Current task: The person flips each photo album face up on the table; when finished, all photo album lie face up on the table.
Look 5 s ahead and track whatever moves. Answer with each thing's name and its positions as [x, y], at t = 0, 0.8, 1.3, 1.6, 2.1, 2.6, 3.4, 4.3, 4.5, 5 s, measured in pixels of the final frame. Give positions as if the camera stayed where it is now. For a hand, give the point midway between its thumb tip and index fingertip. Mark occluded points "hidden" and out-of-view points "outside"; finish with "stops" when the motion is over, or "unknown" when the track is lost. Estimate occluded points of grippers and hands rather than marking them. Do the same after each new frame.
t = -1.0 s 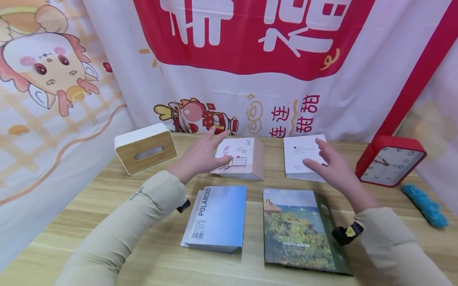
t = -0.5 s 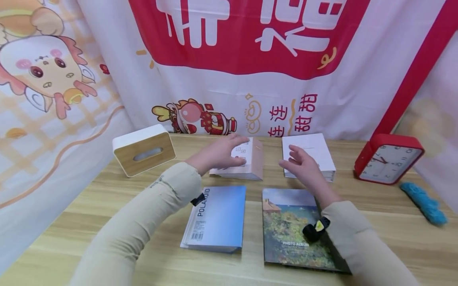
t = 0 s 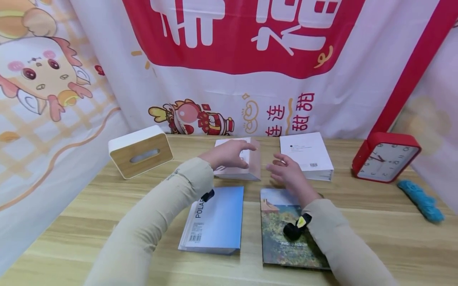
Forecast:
pink cartoon photo album: [237, 159] [237, 158] [237, 158] [236, 158] [238, 156] [240, 155] [243, 152] [247, 148] stops
left hand: [249, 158] [248, 167] [248, 170] [249, 170] [250, 167] [249, 160] [247, 147] [238, 146] [238, 147] [237, 150]
right hand: [267, 159] [256, 169] [254, 173] [253, 173] [255, 169] [256, 162] [255, 150] [247, 145] [247, 146] [248, 149]

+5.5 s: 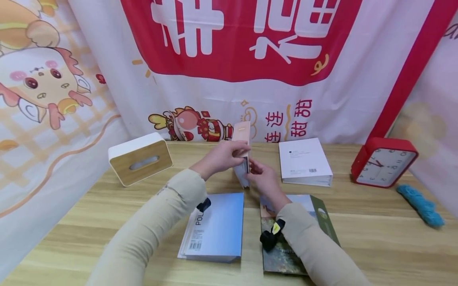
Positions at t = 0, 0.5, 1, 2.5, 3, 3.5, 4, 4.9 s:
pink cartoon photo album: [243, 153] [242, 154] [240, 153] [237, 164] [237, 166] [236, 165] stops
left hand: [245, 154] [243, 156] [238, 152] [212, 169] [210, 175] [208, 175] [207, 175] [235, 157]
right hand: [243, 165] [242, 171] [241, 168] [234, 177] [233, 181] [231, 181] [229, 179] [273, 157]

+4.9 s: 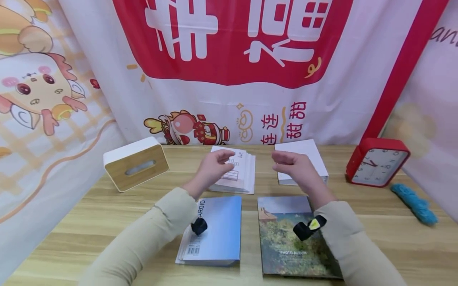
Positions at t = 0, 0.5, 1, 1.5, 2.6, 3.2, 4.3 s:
left hand: [231, 159] [268, 156] [293, 157] [308, 164] [306, 174] [305, 176] [298, 160]
right hand: [269, 159] [301, 155] [328, 163] [327, 170] [318, 173] [316, 173] [315, 158]

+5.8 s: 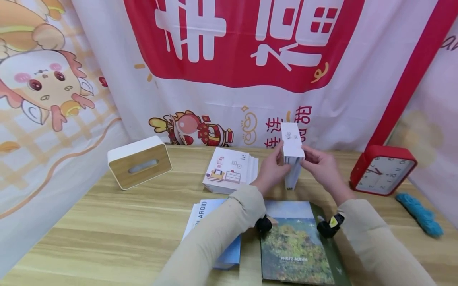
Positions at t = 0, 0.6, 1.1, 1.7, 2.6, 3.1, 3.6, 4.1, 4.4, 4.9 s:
white photo album: [292, 154] [292, 154] [291, 154] [288, 156] [296, 167] stops
left hand: [285, 153] [299, 157] [300, 157] [291, 153] [278, 173] [279, 180] [279, 181] [283, 165] [280, 163] [251, 194]
right hand: [296, 151] [294, 165] [292, 171] [298, 168] [306, 175] [306, 181] [307, 182] [303, 172] [301, 167] [279, 185]

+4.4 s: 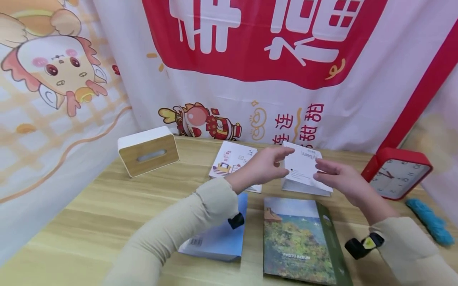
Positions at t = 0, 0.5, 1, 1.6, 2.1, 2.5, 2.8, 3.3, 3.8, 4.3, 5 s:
blue Polaroid photo album: [217, 229] [217, 229] [217, 229] [210, 229] [213, 225] [215, 220] [218, 218] [222, 213] [222, 210] [214, 208] [210, 209]
left hand: [288, 160] [257, 190] [241, 245] [236, 243] [242, 233] [239, 224] [238, 217] [231, 209] [218, 207] [209, 208] [204, 214]
right hand: [309, 166] [286, 183] [263, 199] [239, 234] [233, 233] [234, 226] [234, 221] [235, 214] [229, 213] [222, 213] [220, 211]

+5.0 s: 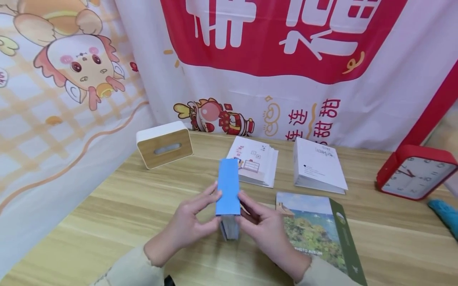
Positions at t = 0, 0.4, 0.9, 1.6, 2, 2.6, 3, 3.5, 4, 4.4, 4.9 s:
blue Polaroid photo album: [229, 199] [226, 199] [230, 198] [231, 196] [231, 197] [234, 203] stops
left hand: [218, 206] [222, 209] [230, 210] [227, 200] [217, 197] [211, 205] [211, 218] [210, 221] [206, 222] [208, 221] [229, 204]
right hand: [233, 205] [229, 207] [235, 214] [238, 213] [239, 206] [239, 209] [240, 223] [237, 225] [232, 228] [232, 230] [271, 213]

